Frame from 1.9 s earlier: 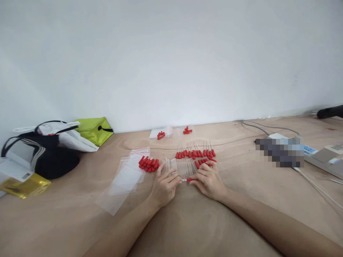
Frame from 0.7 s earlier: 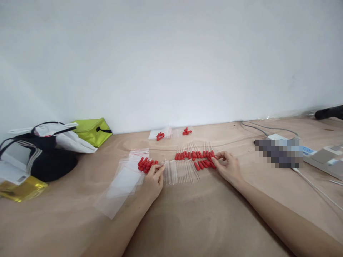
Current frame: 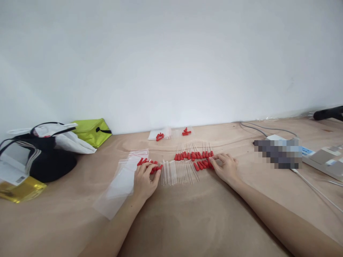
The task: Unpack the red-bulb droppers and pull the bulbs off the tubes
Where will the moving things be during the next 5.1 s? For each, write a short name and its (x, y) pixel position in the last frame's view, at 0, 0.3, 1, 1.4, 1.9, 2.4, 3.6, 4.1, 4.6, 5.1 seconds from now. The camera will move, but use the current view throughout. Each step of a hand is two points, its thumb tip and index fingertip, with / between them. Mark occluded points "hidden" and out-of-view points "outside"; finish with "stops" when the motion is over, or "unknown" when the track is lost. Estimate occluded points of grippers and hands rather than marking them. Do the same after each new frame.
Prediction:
red rubber bulb: hidden hidden (196, 154) (197, 176) (191, 182) (192, 185) (211, 154) hidden hidden hidden
clear glass dropper tube: hidden hidden (189, 147) (184, 176) (182, 181) (183, 185) (162, 174) hidden hidden hidden
red rubber bulb: (213, 155) (213, 155) (213, 155) (213, 155) (213, 155) (213, 155) hidden (213, 155) (202, 160) (190, 183)
clear glass dropper tube: hidden hidden hidden hidden hidden hidden hidden (210, 147) (194, 156) (181, 183)
left hand: (159, 170)/(158, 167) (159, 168)/(157, 171) (149, 163)/(146, 163) (174, 178)/(175, 172) (178, 181)/(179, 183) (176, 183)/(177, 186) (170, 188)/(166, 172) (166, 185)/(163, 170) (164, 176)/(162, 163) (179, 183)/(183, 182)
right hand: (210, 158)/(211, 161) (196, 155)/(199, 157) (197, 155)/(200, 158) (202, 178)/(202, 177) (191, 183)/(190, 181) (194, 185)/(195, 186) (211, 155)/(212, 158) (213, 151)/(215, 157) (202, 160)/(203, 162) (188, 185)/(187, 181)

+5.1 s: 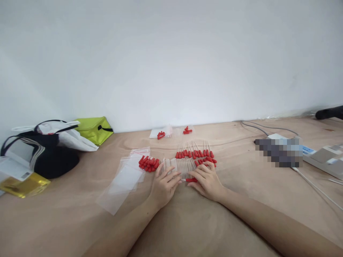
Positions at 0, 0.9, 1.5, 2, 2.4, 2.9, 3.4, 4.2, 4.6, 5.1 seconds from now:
red rubber bulb: (191, 180) (200, 171) (211, 153) (206, 160) hidden hidden hidden hidden hidden hidden
clear glass dropper tube: (182, 181) (166, 170) (163, 165) hidden hidden hidden hidden hidden hidden hidden
red rubber bulb: (211, 153) (211, 153) (211, 154) (211, 154) (212, 154) (211, 146) (188, 175) (190, 178) (208, 151) (208, 157)
clear glass dropper tube: hidden hidden hidden hidden (209, 146) (205, 137) (180, 177) (181, 179) (162, 161) (163, 169)
left hand: (180, 180)/(183, 180) (163, 173)/(166, 173) (162, 170)/(165, 164) (168, 174)/(165, 165) (167, 172)/(166, 165) (166, 171)/(165, 162) (176, 178)/(179, 174) (173, 179)/(176, 180) (159, 167)/(164, 158) (167, 171)/(169, 168)
right hand: (189, 182)/(188, 178) (201, 174)/(197, 173) (210, 154)/(211, 155) (202, 158)/(203, 159) (212, 151)/(216, 156) (211, 149)/(213, 151) (191, 176)/(186, 174) (195, 177)/(193, 179) (211, 155)/(207, 150) (209, 156)/(210, 157)

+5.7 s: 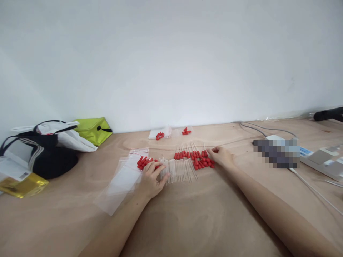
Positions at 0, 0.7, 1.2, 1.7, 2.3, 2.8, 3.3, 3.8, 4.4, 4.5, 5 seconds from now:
red rubber bulb: (206, 153) (206, 145) (189, 182) (187, 184) (188, 185) (205, 154) (211, 157) hidden hidden hidden hidden
clear glass dropper tube: hidden (203, 134) (180, 182) (179, 184) (180, 185) (165, 163) (166, 169) hidden hidden hidden hidden
red rubber bulb: hidden hidden hidden hidden hidden hidden (203, 153) (203, 153) (203, 154) (203, 152) (195, 176)
clear glass dropper tube: hidden hidden hidden hidden hidden hidden hidden (202, 146) (202, 145) (201, 144) (182, 176)
left hand: (168, 174)/(167, 167) (168, 185)/(163, 161) (179, 183)/(181, 180) (176, 183)/(178, 186) (175, 183)/(178, 186) (160, 171)/(167, 164) (166, 171)/(171, 167) (178, 195)/(176, 174) (174, 183)/(172, 169) (174, 182)/(172, 168) (177, 182)/(176, 167)
right hand: (208, 150)/(210, 154) (206, 146)/(207, 150) (188, 183)/(187, 181) (188, 184)/(188, 184) (190, 186)/(188, 186) (207, 158)/(203, 154) (210, 155)/(214, 157) (213, 153)/(215, 157) (204, 152)/(206, 155) (205, 150)/(206, 154) (195, 176)/(195, 177)

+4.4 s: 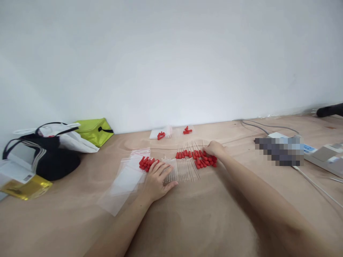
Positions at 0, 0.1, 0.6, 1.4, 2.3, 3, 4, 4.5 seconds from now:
red rubber bulb: (204, 153) (205, 151) (197, 175) (190, 184) (211, 146) (205, 152) hidden hidden
clear glass dropper tube: (203, 144) (202, 143) (184, 175) (182, 184) (173, 160) hidden hidden hidden
red rubber bulb: hidden hidden hidden hidden hidden hidden (199, 174) (193, 179)
left hand: (176, 182)/(174, 168) (176, 181)/(174, 168) (179, 181)/(178, 166) (179, 184)/(183, 185) (169, 167)/(175, 160) (186, 179)/(184, 172) (183, 175)/(184, 168) (185, 179)/(187, 181)
right hand: (205, 150)/(208, 154) (206, 148)/(208, 152) (197, 175)/(197, 176) (190, 184)/(190, 184) (212, 147)/(213, 146) (205, 150)/(207, 152) (200, 175)/(201, 175) (195, 179)/(195, 178)

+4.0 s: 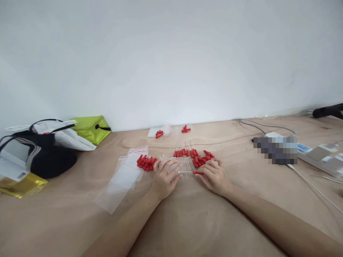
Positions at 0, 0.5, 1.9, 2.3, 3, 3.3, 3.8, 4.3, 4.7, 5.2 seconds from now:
red rubber bulb: (197, 173) (191, 178) (205, 146) (203, 153) hidden hidden hidden hidden hidden hidden
clear glass dropper tube: (184, 173) (184, 178) (173, 159) (177, 166) hidden hidden hidden hidden hidden hidden
red rubber bulb: hidden hidden hidden (195, 152) (194, 151) (198, 146) (191, 174) (191, 178) (191, 180) (207, 159)
clear glass dropper tube: hidden hidden hidden hidden (191, 144) (193, 139) (183, 174) (183, 178) (184, 180) (171, 169)
left hand: (181, 174)/(182, 167) (183, 178)/(184, 180) (172, 165)/(178, 157) (182, 173)/(185, 171) (182, 181)/(185, 171) (182, 178)/(184, 166) (184, 176)/(186, 170) (183, 177)/(187, 177) (183, 178)/(186, 180) (166, 173)/(170, 169)
right hand: (198, 174)/(198, 174) (193, 178)/(192, 177) (206, 147)/(208, 147) (203, 152)/(206, 154) (192, 152)/(196, 153) (198, 145)/(199, 150) (198, 174)/(198, 177) (191, 179)/(190, 175) (193, 181)/(192, 181) (211, 162)/(205, 157)

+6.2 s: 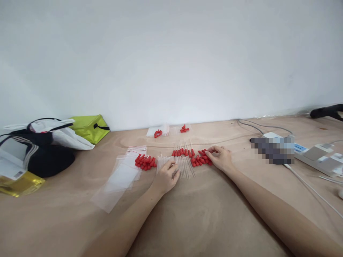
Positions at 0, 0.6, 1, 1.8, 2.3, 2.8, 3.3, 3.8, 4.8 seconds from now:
red rubber bulb: hidden (189, 152) (187, 152) (194, 170) (189, 175) (198, 172) (206, 151) (202, 151) hidden
clear glass dropper tube: hidden hidden (185, 144) (182, 170) (182, 175) (174, 173) (166, 158) (174, 165) hidden
left hand: (178, 170)/(180, 168) (186, 185)/(183, 169) (185, 181)/(177, 158) (180, 174)/(181, 165) (179, 176)/(184, 175) (170, 175)/(175, 176) (163, 165)/(168, 155) (178, 169)/(179, 165) (181, 180)/(174, 162)
right hand: (206, 152)/(207, 153) (203, 150)/(204, 153) (182, 152)/(187, 155) (200, 170)/(197, 170) (189, 176)/(187, 174) (202, 170)/(200, 172) (208, 155)/(208, 150) (204, 153)/(206, 154) (192, 150)/(196, 149)

